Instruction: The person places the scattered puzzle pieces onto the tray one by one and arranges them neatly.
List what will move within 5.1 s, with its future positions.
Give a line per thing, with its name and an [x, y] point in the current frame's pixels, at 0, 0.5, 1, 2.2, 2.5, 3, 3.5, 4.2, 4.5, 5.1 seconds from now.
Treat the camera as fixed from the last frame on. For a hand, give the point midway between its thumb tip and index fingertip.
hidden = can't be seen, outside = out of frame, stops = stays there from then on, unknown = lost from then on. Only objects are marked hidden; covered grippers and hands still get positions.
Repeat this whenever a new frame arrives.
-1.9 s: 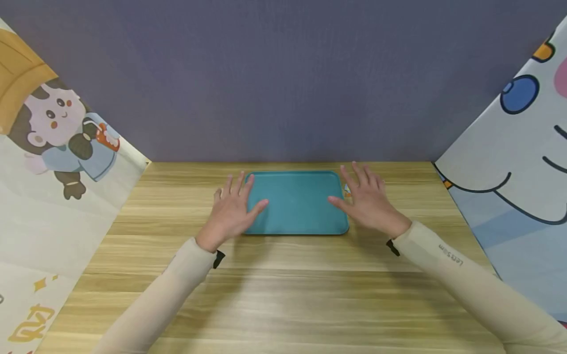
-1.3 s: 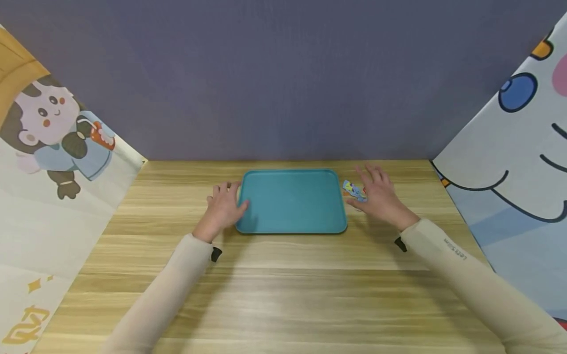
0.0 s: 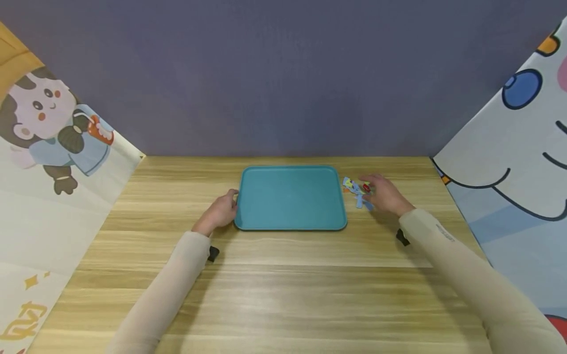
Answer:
blue and yellow puzzle piece: [349, 184] [349, 184] [348, 183] [332, 164] [322, 165] [305, 165] [291, 166] [272, 172] [266, 175] [253, 179]
right hand: [365, 188] [355, 188] [354, 187] [337, 172] [328, 173] [311, 172] [296, 174] [277, 179] [270, 181] [256, 185]

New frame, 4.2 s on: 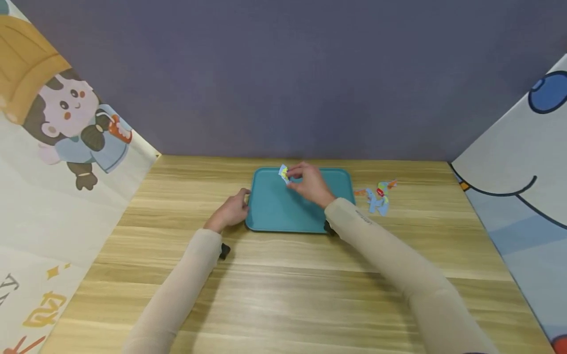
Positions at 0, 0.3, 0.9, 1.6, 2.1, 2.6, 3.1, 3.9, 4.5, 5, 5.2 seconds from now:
blue and yellow puzzle piece: [284, 173] [278, 176] [265, 180] [265, 183] [265, 185] stops
right hand: [289, 181] [282, 183] [268, 186] [267, 188] [269, 188] [282, 182] [293, 176] [318, 172] [338, 181] [358, 188] [366, 191]

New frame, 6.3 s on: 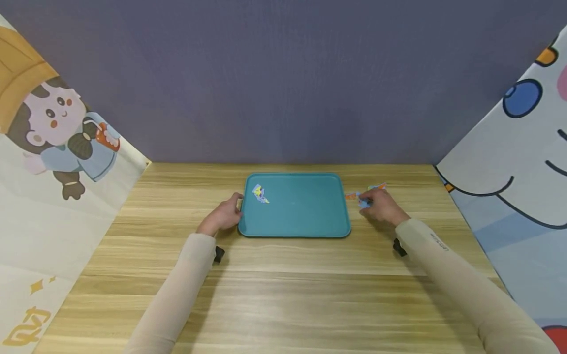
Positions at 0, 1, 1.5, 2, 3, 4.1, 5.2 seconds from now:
narrow light blue puzzle piece: [364, 204] [357, 187] [337, 177] [312, 177] [282, 194] [274, 195] [276, 194]
right hand: [364, 205] [357, 194] [340, 179] [314, 179] [283, 195] [272, 196] [276, 185]

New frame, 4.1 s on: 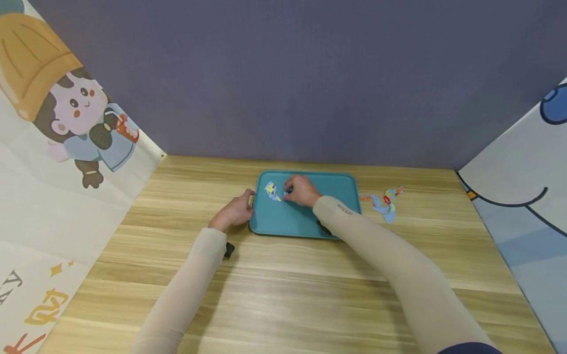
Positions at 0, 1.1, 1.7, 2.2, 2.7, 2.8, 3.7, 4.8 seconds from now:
right hand: [285, 195] [289, 184] [315, 176] [342, 178] [360, 183] [363, 185] [368, 198] [374, 196]

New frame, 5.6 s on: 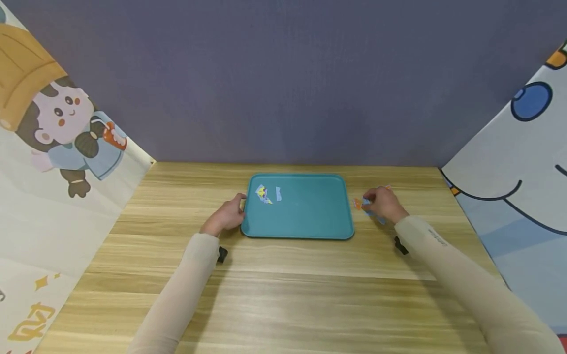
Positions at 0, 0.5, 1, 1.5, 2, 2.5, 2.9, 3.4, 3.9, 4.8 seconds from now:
small light blue puzzle piece: [366, 202] [364, 200] [360, 178] [350, 169] [344, 166] [331, 169] [319, 173] [305, 181] [293, 195] [289, 189]
right hand: [368, 202] [367, 201] [364, 184] [355, 175] [349, 174] [336, 176] [323, 180] [309, 187] [296, 198] [289, 193]

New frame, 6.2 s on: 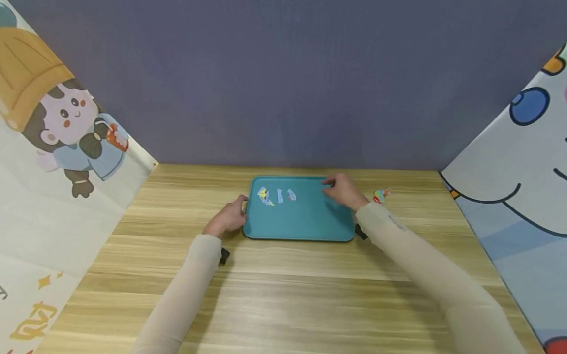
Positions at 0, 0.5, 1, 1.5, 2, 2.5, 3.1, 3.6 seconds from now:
right hand: [325, 187] [356, 192] [376, 203] [374, 213] [372, 216] [372, 214] [372, 209] [370, 206]

